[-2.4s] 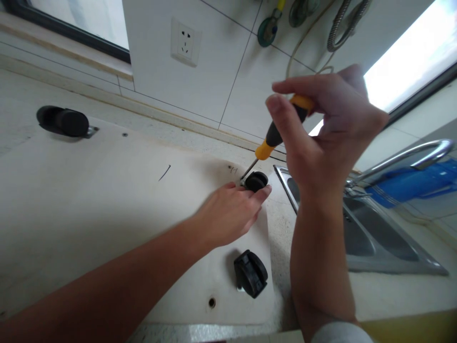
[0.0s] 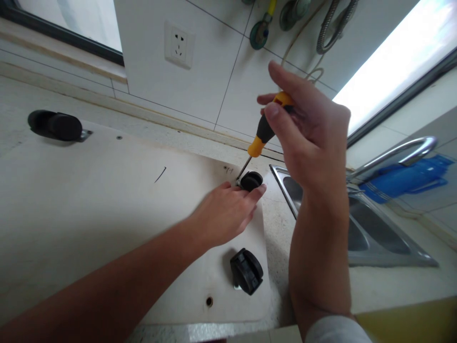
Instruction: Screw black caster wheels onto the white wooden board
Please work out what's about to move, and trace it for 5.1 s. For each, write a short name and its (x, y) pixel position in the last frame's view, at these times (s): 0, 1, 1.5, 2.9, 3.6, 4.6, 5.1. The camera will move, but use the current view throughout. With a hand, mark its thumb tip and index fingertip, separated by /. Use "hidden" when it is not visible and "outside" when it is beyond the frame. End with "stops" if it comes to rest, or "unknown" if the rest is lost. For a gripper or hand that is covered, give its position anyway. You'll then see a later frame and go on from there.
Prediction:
right hand: (266, 106)/(259, 76) (270, 112)/(260, 73) (270, 105)/(263, 75) (273, 104)/(280, 99) (268, 112)/(283, 105) (281, 93)/(280, 92) (256, 106)/(257, 103)

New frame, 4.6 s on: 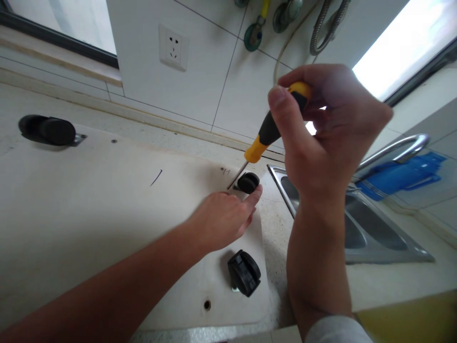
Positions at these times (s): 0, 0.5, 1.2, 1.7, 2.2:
yellow and black screwdriver: (266, 134) (253, 140) (257, 137) (257, 144) (258, 149)
right hand: (272, 94)/(271, 93) (249, 108)/(249, 105) (256, 103)/(255, 93) (248, 105)/(257, 113) (265, 102)/(246, 106)

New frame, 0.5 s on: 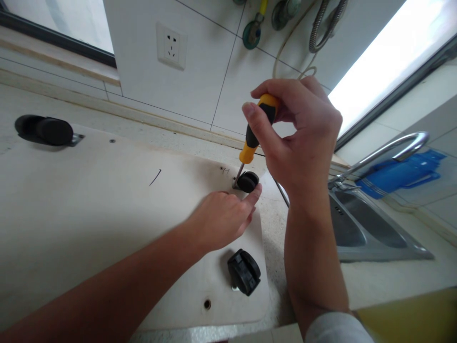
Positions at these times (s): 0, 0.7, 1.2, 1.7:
yellow and black screwdriver: (253, 138) (256, 136) (257, 142) (257, 148)
right hand: (248, 106)/(249, 103) (256, 101)/(254, 91) (247, 103)/(256, 112) (265, 100)/(245, 105)

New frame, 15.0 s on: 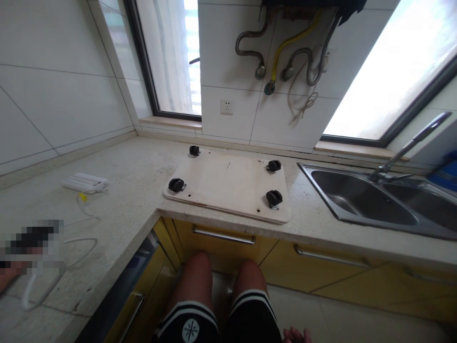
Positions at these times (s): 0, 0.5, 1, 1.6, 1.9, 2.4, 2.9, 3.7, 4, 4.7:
yellow and black screwdriver: hidden hidden (304, 305) (324, 208) (305, 206) (308, 211) stops

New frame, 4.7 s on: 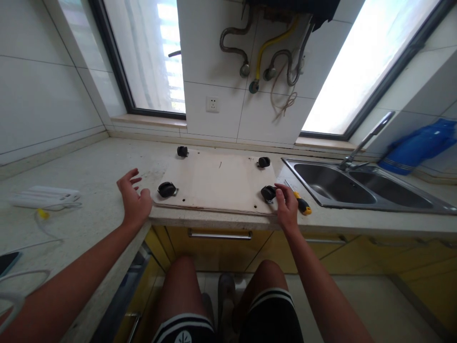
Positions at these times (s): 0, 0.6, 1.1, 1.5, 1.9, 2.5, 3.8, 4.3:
left hand: (151, 187)/(139, 170) (169, 192)/(157, 170) unknown

